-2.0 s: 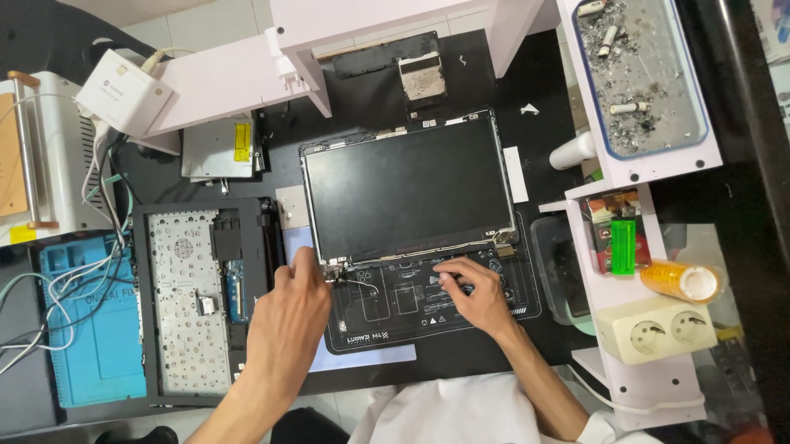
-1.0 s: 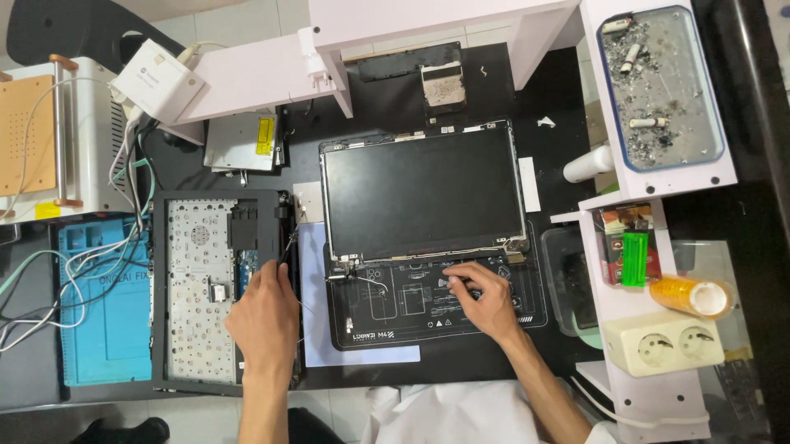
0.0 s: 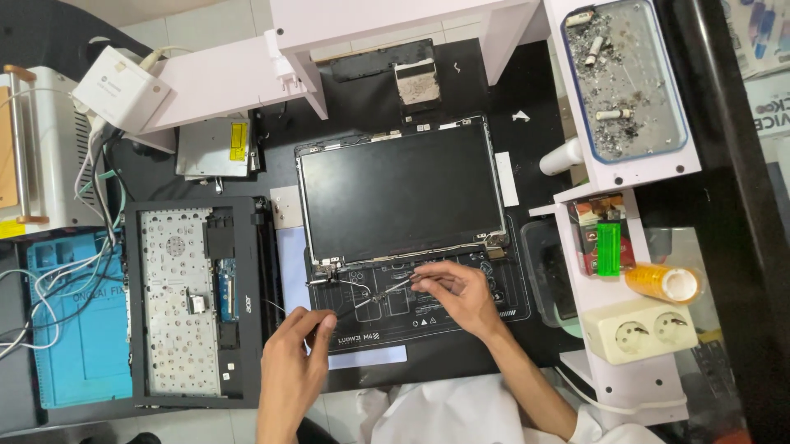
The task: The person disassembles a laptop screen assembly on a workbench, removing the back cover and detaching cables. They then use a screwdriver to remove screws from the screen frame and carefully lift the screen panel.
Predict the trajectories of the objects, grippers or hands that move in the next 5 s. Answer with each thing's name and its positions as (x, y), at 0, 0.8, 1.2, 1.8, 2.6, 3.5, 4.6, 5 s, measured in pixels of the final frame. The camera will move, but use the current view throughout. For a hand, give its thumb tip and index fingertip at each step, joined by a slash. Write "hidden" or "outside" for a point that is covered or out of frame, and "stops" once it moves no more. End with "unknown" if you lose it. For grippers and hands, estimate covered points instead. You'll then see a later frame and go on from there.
blue-capped black precision screwdriver: (358, 307) (356, 308) (354, 307) (352, 308) (305, 291) (307, 292) hidden hidden
left hand: (330, 316)/(330, 316) (328, 317)/(330, 304) (327, 318)/(330, 304) (328, 318)/(330, 305) (299, 302)/(292, 302) (304, 298)/(292, 315) (311, 302)/(303, 285) (311, 304)/(307, 286)
right hand: (425, 284)/(418, 270) (420, 298)/(411, 292) (420, 299)/(412, 294) (417, 300)/(412, 292) (412, 300)/(410, 274) (415, 287)/(410, 279) stops

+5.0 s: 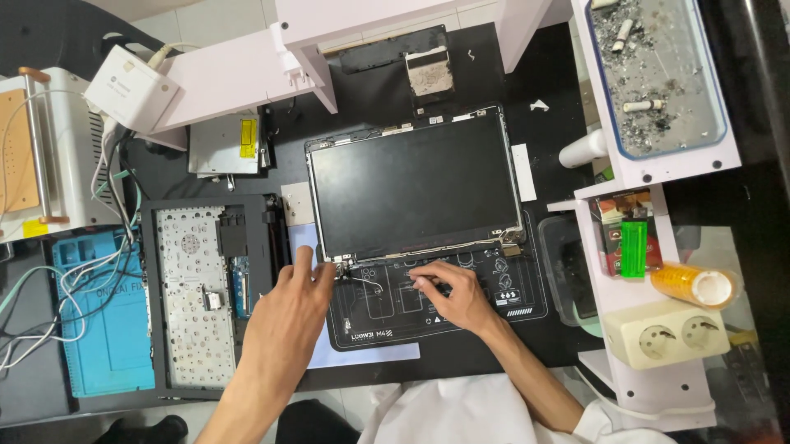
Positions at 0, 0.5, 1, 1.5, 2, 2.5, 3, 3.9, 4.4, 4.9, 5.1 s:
blue-capped black precision screwdriver: hidden hidden (307, 278) (380, 312) (382, 300) (377, 290) (350, 359) (330, 330) (331, 313) (314, 306) (316, 310)
left hand: (316, 297)/(312, 279) (300, 300)/(309, 278) (300, 290)/(289, 290) (379, 304)/(366, 297) (366, 299)/(366, 272) (360, 280)/(357, 268) (313, 291)/(312, 274) (319, 288)/(325, 275) (321, 270)/(330, 258) (310, 260)/(326, 246) (306, 258)/(321, 248)
right hand: (420, 279)/(414, 272) (416, 280)/(411, 272) (375, 281)/(369, 270) (379, 282)/(368, 265) (377, 278)/(366, 264) (380, 279)/(365, 262) (430, 262)/(429, 234) (435, 267)/(439, 234) (422, 274)/(424, 243) (363, 265)/(355, 259) (366, 267)/(360, 259)

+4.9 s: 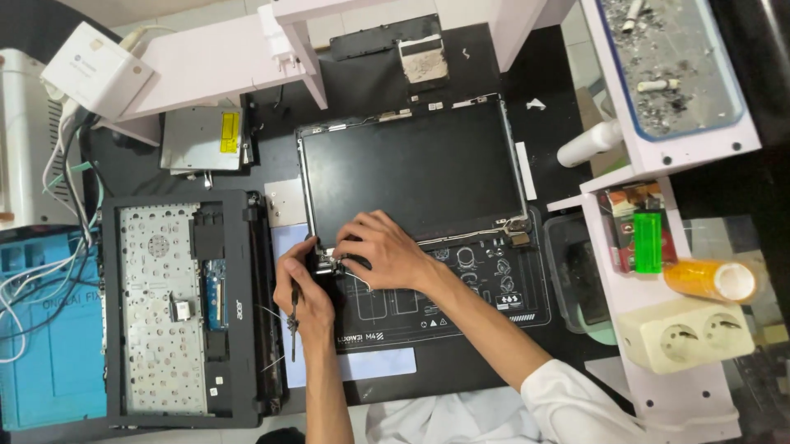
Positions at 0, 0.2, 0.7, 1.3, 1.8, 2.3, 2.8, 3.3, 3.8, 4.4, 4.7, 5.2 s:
blue-capped black precision screwdriver: (294, 307) (296, 311) (364, 341) (370, 315) (369, 311) (379, 308) (373, 306) (374, 300) (376, 305) (379, 303) stops
left hand: (290, 256)/(307, 242) (285, 254)/(302, 243) (350, 283)/(343, 268) (336, 281)/(330, 272) (347, 278)/(339, 270) (353, 280)/(347, 274) (346, 278)/(335, 269) stops
right hand: (348, 263)/(340, 255) (352, 264)/(345, 256) (349, 260)/(349, 255) (350, 257)/(346, 252) (346, 258)/(345, 253) (344, 259)/(344, 248) (349, 256)/(342, 243) (353, 259)/(346, 251) (351, 256)/(348, 247) (351, 255)/(332, 232) (350, 253)/(328, 228) (352, 254)/(326, 223)

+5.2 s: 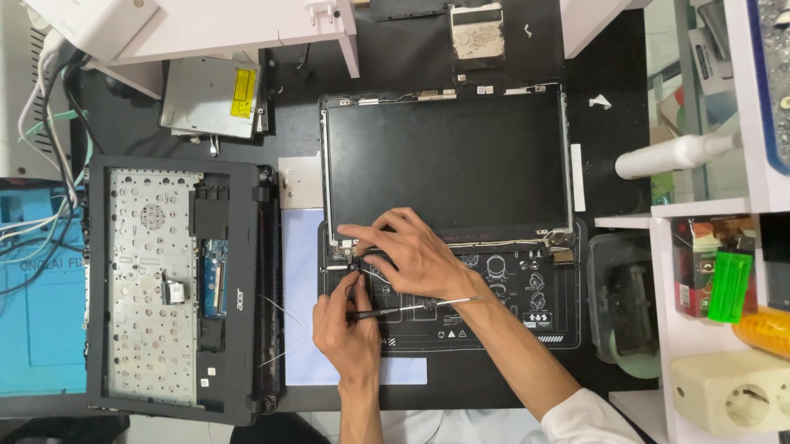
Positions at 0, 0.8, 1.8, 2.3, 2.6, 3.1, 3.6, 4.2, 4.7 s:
blue-capped black precision screwdriver: (397, 310) (393, 318) (397, 316) (393, 315) (332, 307) (277, 318) (303, 290) (303, 288) (325, 294)
left hand: (360, 283)/(354, 272) (358, 283)/(350, 275) (359, 284)/(351, 276) (373, 294)/(350, 286) (316, 326)/(313, 315) (234, 341)/(234, 339) (277, 301)/(272, 300) (274, 295)/(273, 294) (310, 300)/(303, 303)
right hand: (367, 259)/(341, 225) (367, 262)/(351, 210) (363, 257)/(335, 224) (366, 262)/(344, 212) stops

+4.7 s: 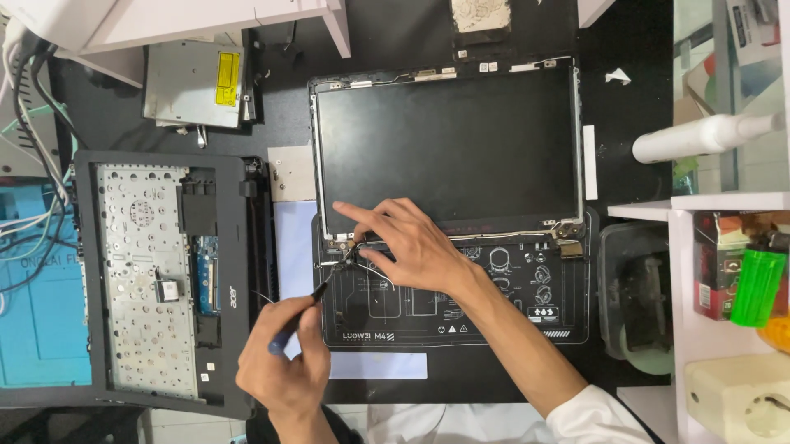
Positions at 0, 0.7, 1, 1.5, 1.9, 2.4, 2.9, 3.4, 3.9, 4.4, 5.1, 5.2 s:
blue-capped black precision screwdriver: (320, 291) (309, 292) (302, 292) (308, 290) (313, 284) (299, 271) (293, 291) (309, 287) (314, 284) (320, 292) stops
left hand: (304, 297)/(297, 299) (294, 307)/(284, 306) (281, 308)/(272, 305) (292, 301)/(282, 300) (303, 293)/(298, 290) (282, 273)/(276, 276) (273, 303)/(265, 300) (294, 299)/(285, 296) (306, 296)/(298, 292) (314, 308)/(305, 302) stops

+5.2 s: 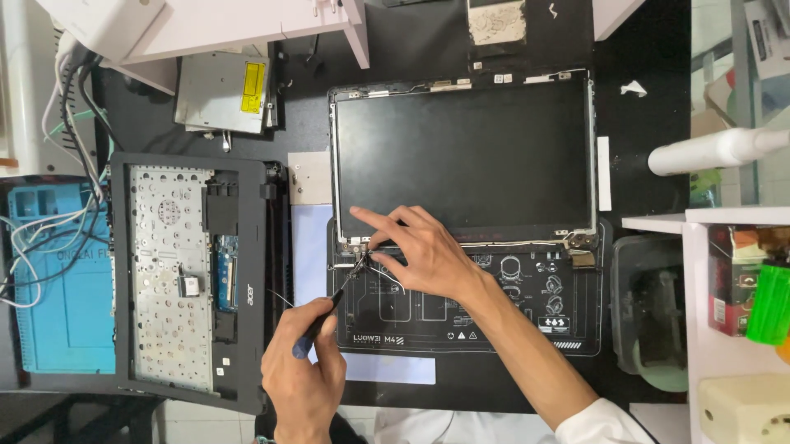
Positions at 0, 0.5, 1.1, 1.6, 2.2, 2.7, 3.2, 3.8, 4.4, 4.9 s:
blue-capped black precision screwdriver: (337, 296) (335, 296) (335, 295) (337, 294) (334, 295) (335, 294) (335, 290) (338, 287) (303, 287) (310, 281)
left hand: (327, 310)/(321, 304) (326, 312)/(319, 305) (324, 307)/(319, 301) (330, 312)/(323, 304) (325, 311)/(319, 304) (326, 310)/(320, 305) (328, 308)/(321, 300) (335, 304)/(325, 296) (289, 303)/(283, 294) (284, 301)/(288, 287)

